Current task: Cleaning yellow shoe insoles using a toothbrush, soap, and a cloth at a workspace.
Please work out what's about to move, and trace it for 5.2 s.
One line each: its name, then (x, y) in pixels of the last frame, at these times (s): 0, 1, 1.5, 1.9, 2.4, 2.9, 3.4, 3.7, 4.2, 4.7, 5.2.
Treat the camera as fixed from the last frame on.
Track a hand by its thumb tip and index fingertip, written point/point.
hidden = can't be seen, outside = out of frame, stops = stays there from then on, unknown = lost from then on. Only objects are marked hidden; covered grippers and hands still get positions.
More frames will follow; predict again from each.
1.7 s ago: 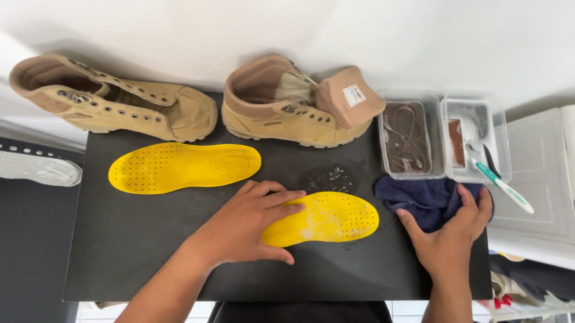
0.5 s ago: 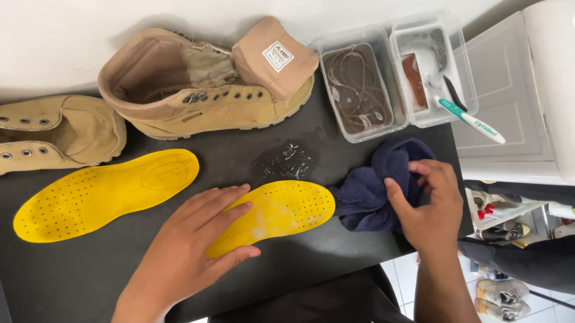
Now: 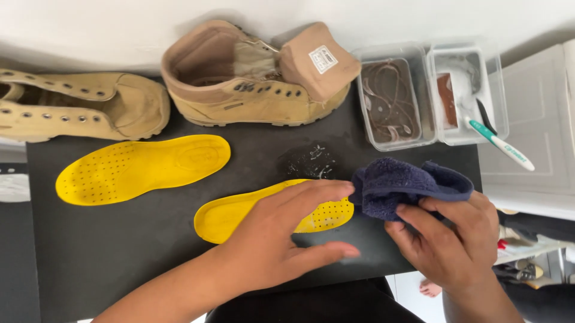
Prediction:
navy blue cloth: (409, 188) (358, 189) (353, 188) (342, 188) (347, 186) (352, 191) (314, 201) (314, 199) (315, 191) (329, 197) (333, 191)
left hand: (352, 256)/(351, 193) (315, 199)/(321, 196) (332, 205)/(317, 187) (302, 177)/(297, 165) (291, 175)/(301, 171) (309, 193)/(291, 190) (286, 177)/(263, 169) (301, 186)/(288, 184) (286, 196)/(312, 163) (301, 202)/(313, 207) (316, 203)/(319, 212)
right hand: (389, 212)/(403, 213) (384, 209)/(363, 132) (371, 181)/(364, 151) (388, 163)/(371, 160) (402, 145)/(381, 136) (408, 210)/(415, 174) (315, 258)/(314, 250) (305, 261)/(314, 244) (358, 262)/(367, 228) (360, 235)/(362, 214) (349, 205)/(353, 198)

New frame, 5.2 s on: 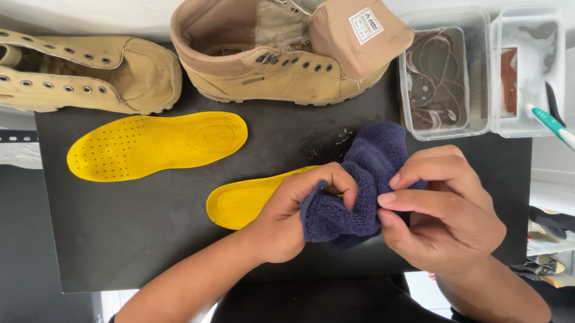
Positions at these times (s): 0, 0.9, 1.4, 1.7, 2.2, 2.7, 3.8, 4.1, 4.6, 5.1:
navy blue cloth: (364, 188) (362, 192) (360, 190) (365, 186) (384, 203) (453, 214) (322, 191) (328, 187) (381, 155) (315, 196)
yellow insole: (265, 196) (265, 196) (265, 196) (265, 196) (265, 196) (265, 196) (266, 204) (267, 201) (252, 191) (232, 169)
left hand: (346, 204)/(345, 211) (348, 196)/(343, 213) (341, 196)/(335, 208) (330, 195)/(330, 208) (361, 235)/(362, 236) (274, 241)/(283, 215) (261, 231)/(257, 188) (257, 225)/(264, 192) (165, 247)/(189, 213) (148, 229)/(169, 202)
right hand: (381, 203)/(387, 196) (394, 194)/(396, 198) (403, 190)/(407, 194) (510, 173)/(515, 178) (513, 233)/(507, 217) (420, 250)/(424, 209) (316, 226)/(301, 181) (286, 220)/(287, 179) (331, 182)/(332, 143) (300, 236)/(298, 184)

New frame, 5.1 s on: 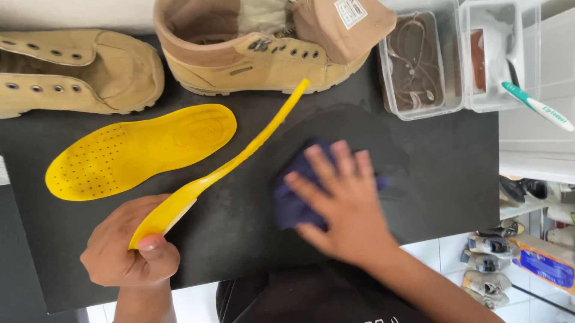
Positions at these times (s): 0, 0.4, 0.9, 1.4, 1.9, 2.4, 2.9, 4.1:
navy blue cloth: (310, 187) (468, 168) (295, 222) (430, 153) (400, 199) (308, 185) (345, 154) (335, 225)
yellow insole: (229, 167) (239, 170) (243, 167) (265, 185) (276, 178) (289, 177) (287, 182) (292, 183)
left hand: (148, 237)/(164, 207) (158, 232)/(170, 208) (172, 219)/(178, 203) (201, 212)/(204, 209) (214, 189)/(215, 188) (246, 189)/(235, 181) (246, 187)/(236, 181) (231, 182)/(232, 182)
right hand: (298, 227)/(293, 176) (449, 187)/(469, 155) (288, 265)/(264, 228) (409, 177)/(419, 140) (387, 226)/(388, 192) (307, 213)/(274, 190) (342, 192)/(319, 156) (354, 238)/(315, 233)

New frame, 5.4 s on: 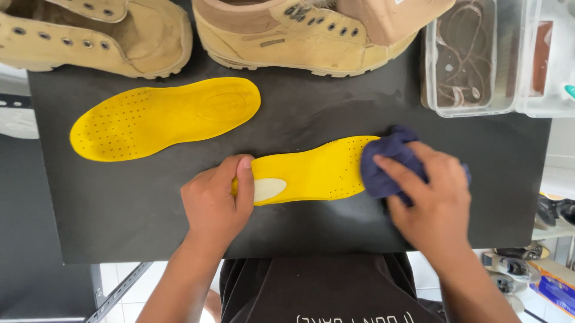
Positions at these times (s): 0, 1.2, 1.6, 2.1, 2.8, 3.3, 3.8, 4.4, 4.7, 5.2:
navy blue cloth: (400, 166) (418, 167) (476, 169) (491, 156) stops
yellow insole: (310, 174) (306, 172) (305, 174) (316, 200) (331, 154) (259, 160) (158, 118) (136, 115) stops
yellow insole: (165, 118) (165, 118) (165, 118) (165, 118) (146, 132) (251, 214) (246, 217) (248, 208) (299, 197) (331, 166)
left hand: (247, 166)/(247, 163) (243, 166)/(246, 166) (240, 168)/(244, 166) (250, 221)/(242, 212) (146, 166)/(149, 163) (227, 248)/(234, 244) (234, 257)/(236, 251) (249, 249)/(248, 242) (295, 231)/(300, 235) (336, 203)/(323, 179)
right hand: (393, 183)/(377, 162) (418, 194)/(396, 169) (504, 204)/(504, 181) (386, 195)/(410, 164) (384, 188)/(356, 184) (300, 215)/(275, 191) (213, 164)/(187, 146) (231, 163)/(196, 136) (339, 188)/(337, 163) (389, 162)/(376, 152)

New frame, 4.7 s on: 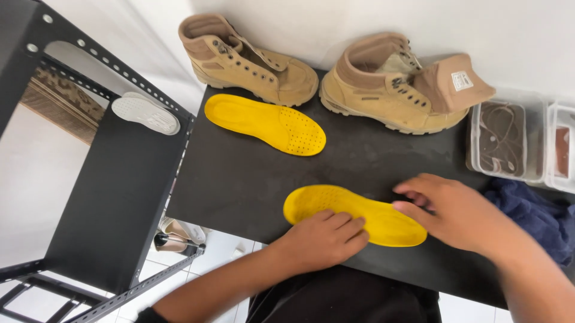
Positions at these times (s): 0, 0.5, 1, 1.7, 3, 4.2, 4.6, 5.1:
yellow insole: (355, 215) (385, 199) (383, 206) (370, 213) (399, 205) (414, 195) stops
left hand: (355, 230)/(358, 235) (393, 217)/(385, 195) (366, 183)/(378, 176) (380, 193)/(387, 162) (358, 222)/(383, 172) (362, 210)/(378, 167) (363, 214)/(379, 171) (361, 216)/(378, 172)
right hand: (395, 207)/(394, 191) (437, 202)/(425, 194) (434, 188)/(426, 180) (437, 185)/(433, 172) (418, 190)/(404, 182) (515, 227)/(557, 210) outside/(572, 127) (560, 142)/(571, 141)

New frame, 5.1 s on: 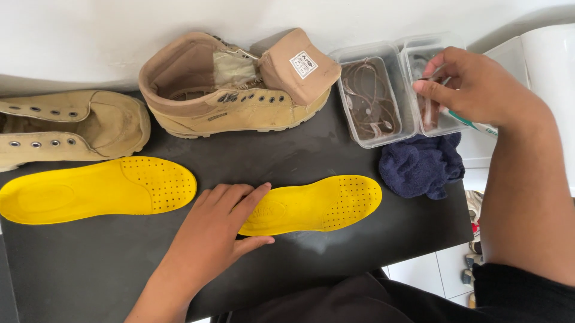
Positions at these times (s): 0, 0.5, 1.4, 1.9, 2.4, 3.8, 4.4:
wooden scrub brush with white bristles: (429, 103) (455, 93) (470, 95) (466, 101) (466, 101) (471, 103) (475, 106)
right hand: (418, 87)/(427, 82) (468, 109)/(489, 95) (479, 116)/(525, 107) (476, 119)/(523, 110) (475, 121)/(513, 110) (491, 119)/(481, 129) (518, 109)/(507, 95)

